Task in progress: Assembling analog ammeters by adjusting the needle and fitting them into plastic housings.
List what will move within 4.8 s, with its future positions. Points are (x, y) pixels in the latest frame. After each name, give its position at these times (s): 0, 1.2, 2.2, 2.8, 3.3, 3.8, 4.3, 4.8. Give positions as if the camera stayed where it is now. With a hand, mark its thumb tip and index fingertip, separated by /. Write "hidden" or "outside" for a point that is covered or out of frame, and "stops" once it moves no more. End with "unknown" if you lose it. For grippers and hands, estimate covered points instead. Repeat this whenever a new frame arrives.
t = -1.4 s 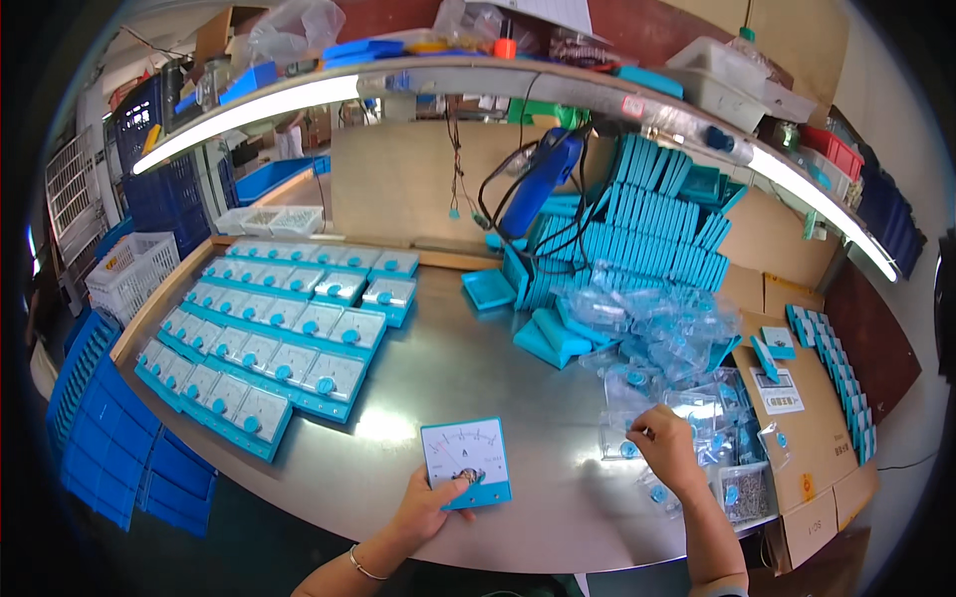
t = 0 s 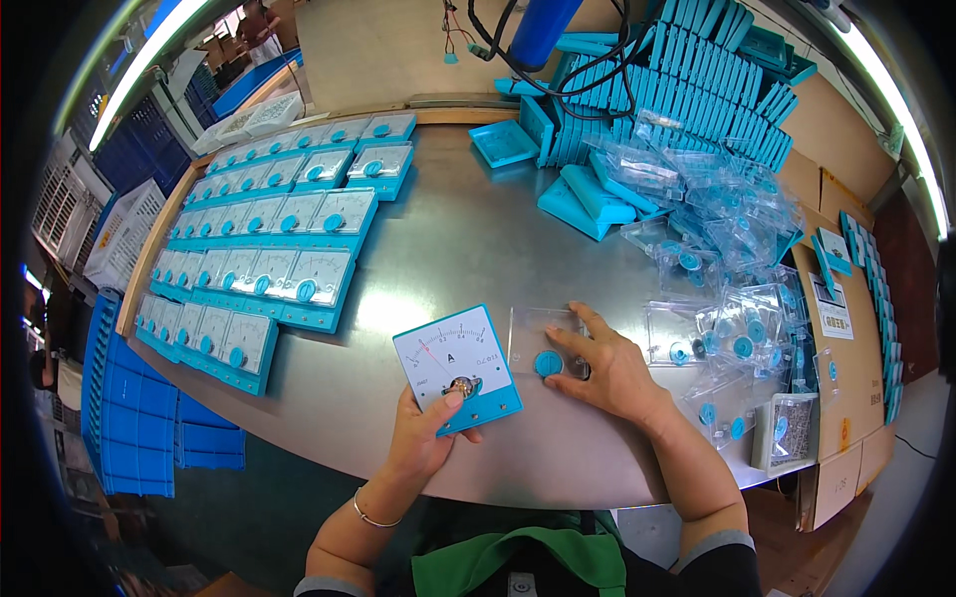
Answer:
teal ammeter with white dial: (456, 369) (457, 371) (464, 374) (462, 371) (461, 368) (505, 394) (511, 390) (523, 380)
clear cover with teal knob: (545, 342) (544, 342) (549, 346) (543, 345) (551, 341) (501, 371) (508, 369) (526, 365)
right hand: (556, 381)/(557, 334) (558, 384)/(556, 334) (559, 383)/(557, 336) (558, 382)/(556, 335) (560, 379)/(562, 331) (523, 419)/(520, 356) (530, 411)/(521, 357) (535, 409)/(536, 355)

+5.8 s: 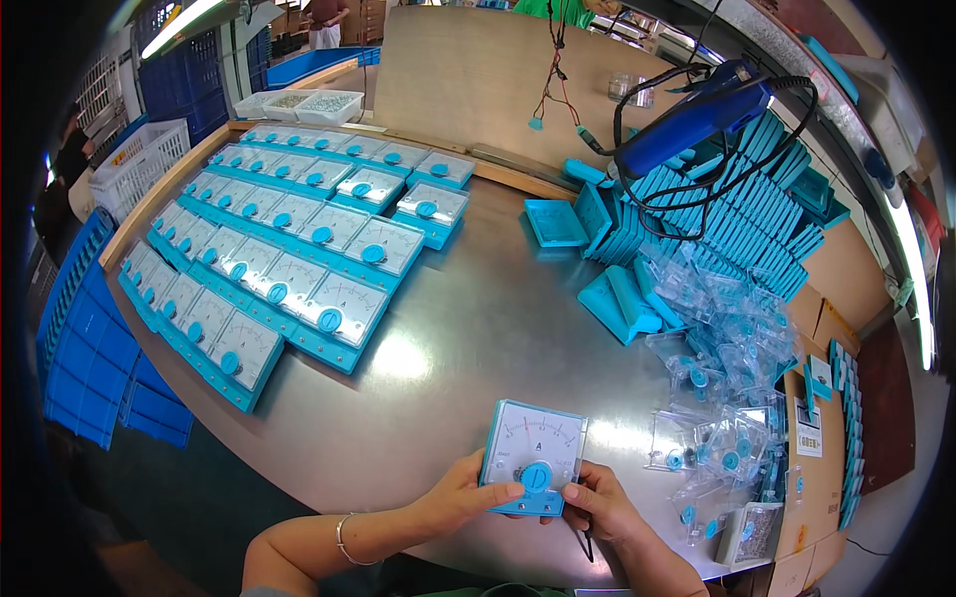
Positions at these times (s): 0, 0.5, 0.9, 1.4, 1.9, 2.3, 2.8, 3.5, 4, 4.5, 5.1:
teal ammeter with white dial: (533, 458) (537, 459) (536, 458) (557, 479) (559, 487) (529, 424) (458, 427) (465, 455) (456, 446) stops
clear cover with teal knob: (536, 448) (540, 450) (539, 447) (561, 467) (564, 474) (506, 416) (435, 407) (446, 433) (437, 424) (433, 433) (433, 433)
teal plastic back housing: (556, 224) (556, 224) (556, 224) (556, 224) (556, 224) (556, 224) (555, 220) (525, 248) (530, 378) (521, 391) (520, 390)
small dark screwdriver: (589, 540) (584, 536) (585, 541) (570, 557) (571, 566) hidden hidden hidden (588, 497) hidden hidden
left hand: (520, 488)/(528, 462) (521, 496)/(528, 462) (522, 491)/(525, 456) (536, 508)/(548, 474) (539, 519)/(557, 486) (521, 463)/(469, 365) (452, 440)/(438, 354) (463, 468)/(472, 378) (460, 473)/(456, 363) (450, 475)/(464, 385) (448, 478)/(464, 383)
right hand: (565, 487)/(546, 481) (567, 489)/(550, 481) (565, 485)/(549, 477) (551, 505)/(547, 475) (564, 503)/(553, 495) (536, 467)/(564, 456) (539, 263)/(548, 232) (537, 285)/(540, 278) (546, 434)/(535, 433) (538, 408)/(548, 361) (538, 411)/(552, 362)

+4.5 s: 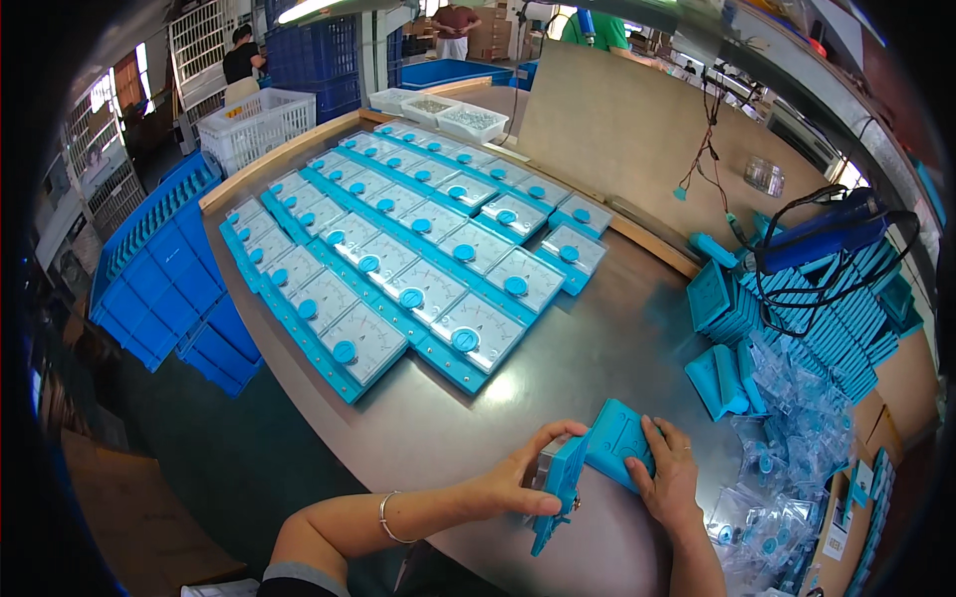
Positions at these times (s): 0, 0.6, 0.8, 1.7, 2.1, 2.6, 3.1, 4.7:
teal ammeter with white dial: (560, 490) (565, 487) (564, 485) (568, 483) (580, 516) (586, 546) (539, 524) hidden
clear cover with teal knob: (545, 467) (549, 467) (549, 465) (550, 473) (564, 512) (572, 541) (524, 521) hidden
teal plastic back housing: (620, 445) (621, 443) (620, 442) (598, 488) (603, 522) (607, 547) (565, 525) hidden
small dark screwdriver: hidden hidden hidden (625, 529) (620, 557) (619, 576) hidden hidden
left hand: (558, 509)/(579, 429) (558, 512)/(578, 427) (556, 508)/(573, 418) (565, 520)/(568, 410) (573, 557)/(583, 445) (576, 579)/(591, 472) (553, 554)/(543, 447) outside
right hand: (629, 463)/(650, 422) (629, 465)/(653, 424) (621, 482)/(652, 423) (578, 545)/(628, 463) (567, 575)/(620, 496) (565, 594)/(622, 518) (542, 560)/(578, 487) (830, 543)/(834, 540)

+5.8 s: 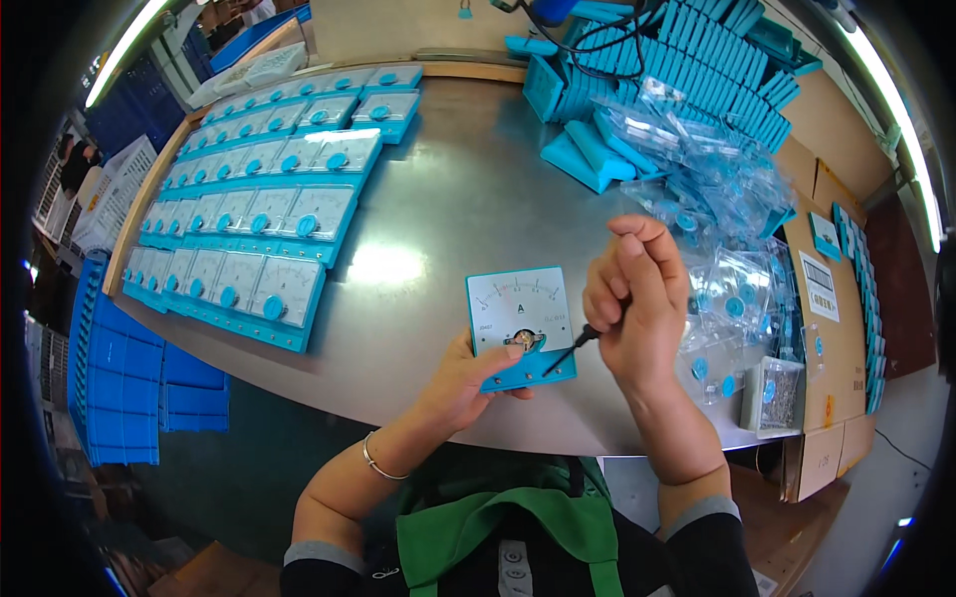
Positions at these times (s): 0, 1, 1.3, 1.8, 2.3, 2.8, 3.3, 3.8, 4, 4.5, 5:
teal ammeter with white dial: (520, 328) (465, 328) (456, 325) (446, 306) (499, 288) (506, 287) (505, 355) (530, 368) (525, 368) (522, 351) (525, 349)
clear cover with teal knob: hidden (673, 290) (595, 278) (556, 343) (543, 356) (543, 355) (516, 334) (538, 344) (536, 349) (520, 341) (517, 335)
small dark screwdriver: (580, 342) (644, 356) (655, 359) (656, 364) (658, 370) (660, 376) hidden hidden hidden hidden (564, 432)
left hand: (514, 348)/(524, 327) (495, 355)/(494, 328) (477, 352)/(478, 328) (435, 324)/(440, 304) (516, 297)/(513, 283) (518, 296)/(515, 284) (445, 340)/(487, 338) (477, 344)/(528, 351) (478, 348)/(530, 356) (508, 381)/(519, 354) (486, 375)/(508, 350)
right hand: (631, 243)/(616, 226) (627, 326)/(636, 303) (577, 321)/(588, 307) (601, 327)/(605, 316) (558, 389)/(554, 323) (560, 385)/(557, 325) (546, 385)/(542, 307) (559, 391)/(553, 322) (561, 400)/(552, 332) (577, 382)/(578, 341) (535, 372)/(522, 374)

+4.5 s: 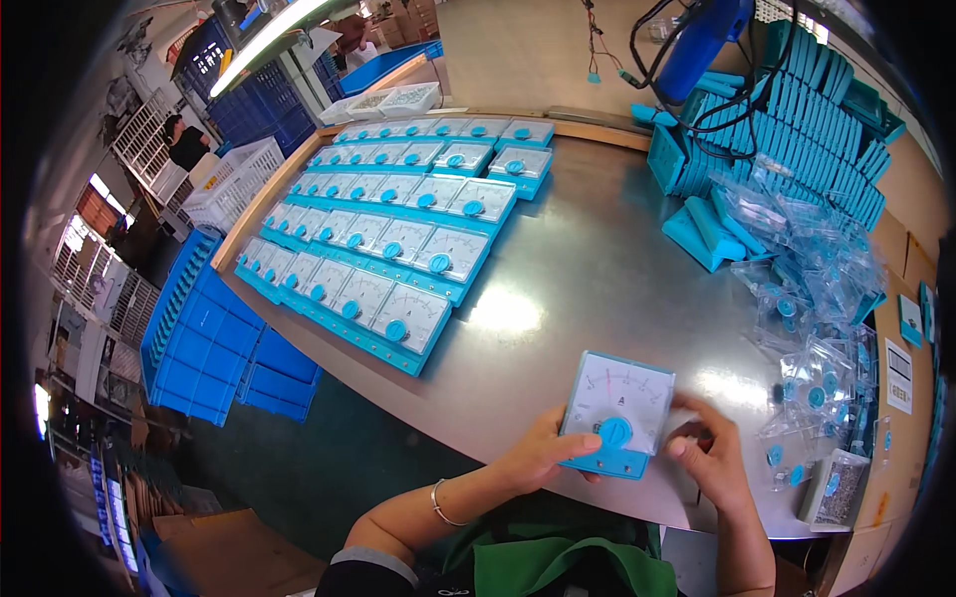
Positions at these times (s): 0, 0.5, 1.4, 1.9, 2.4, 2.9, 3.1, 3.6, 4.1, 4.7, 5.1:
teal ammeter with white dial: (615, 415) (614, 410) (634, 444) (619, 457) (612, 453) (633, 440) (632, 443) (627, 442) (610, 428) (617, 427) (626, 433)
clear cover with teal knob: (620, 404) (618, 398) (642, 436) (637, 453) (624, 448) (637, 419) (634, 422) (638, 411) (648, 390) (642, 399) (633, 409)
small dark screwdriver: hidden (639, 494) hidden hidden (708, 454) hidden hidden hidden hidden hidden hidden
left hand: (602, 438)/(616, 415) (585, 429)/(608, 410) (613, 467)/(608, 387) (594, 481)/(607, 413) (588, 469)/(593, 400) (604, 425)/(613, 384) (602, 426)/(612, 387) (600, 453)/(600, 384) (606, 443)/(579, 375) (613, 445)/(584, 371) (600, 452)/(578, 380)
right hand: (662, 449)/(670, 412) (626, 435)/(615, 435) (670, 446)/(682, 405) (648, 420)/(642, 407) (689, 387)/(678, 403) (649, 452)/(653, 403) (653, 447)/(648, 412) (648, 445)/(651, 401) (655, 442)/(669, 383) (651, 449)/(666, 390) (641, 450)/(650, 396)

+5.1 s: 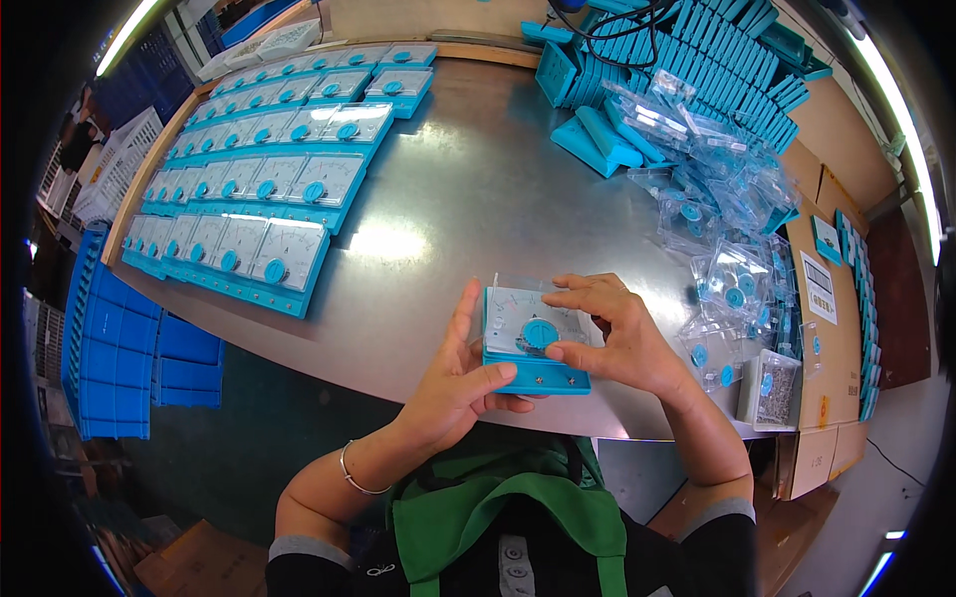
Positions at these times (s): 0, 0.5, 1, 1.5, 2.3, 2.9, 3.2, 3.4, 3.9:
teal ammeter with white dial: (535, 343) (528, 354) (534, 339) (531, 308) (549, 350) (563, 358) (558, 358) (555, 355) (550, 353)
clear cover with teal knob: (538, 316) (531, 329) (535, 328) (532, 294) (552, 336) (567, 346) (562, 345) (559, 342) (553, 340)
small dark screwdriver: hidden hidden (615, 410) (610, 388) hidden hidden hidden hidden hidden
left hand: (510, 366)/(472, 293) (506, 358)/(476, 294) (519, 375)/(503, 306) (511, 339)/(489, 272) (520, 368)/(524, 312) (541, 374)/(543, 324) (539, 372)/(538, 321) (535, 372)/(535, 321) (525, 367)/(530, 321)
right hand: (555, 359)/(555, 300) (551, 374)/(542, 321) (571, 362)/(566, 346) (567, 328)/(558, 328) (551, 369)/(541, 367) (560, 378)/(554, 368) (557, 380)/(549, 374) (555, 380)/(546, 372) (549, 376)/(537, 368)

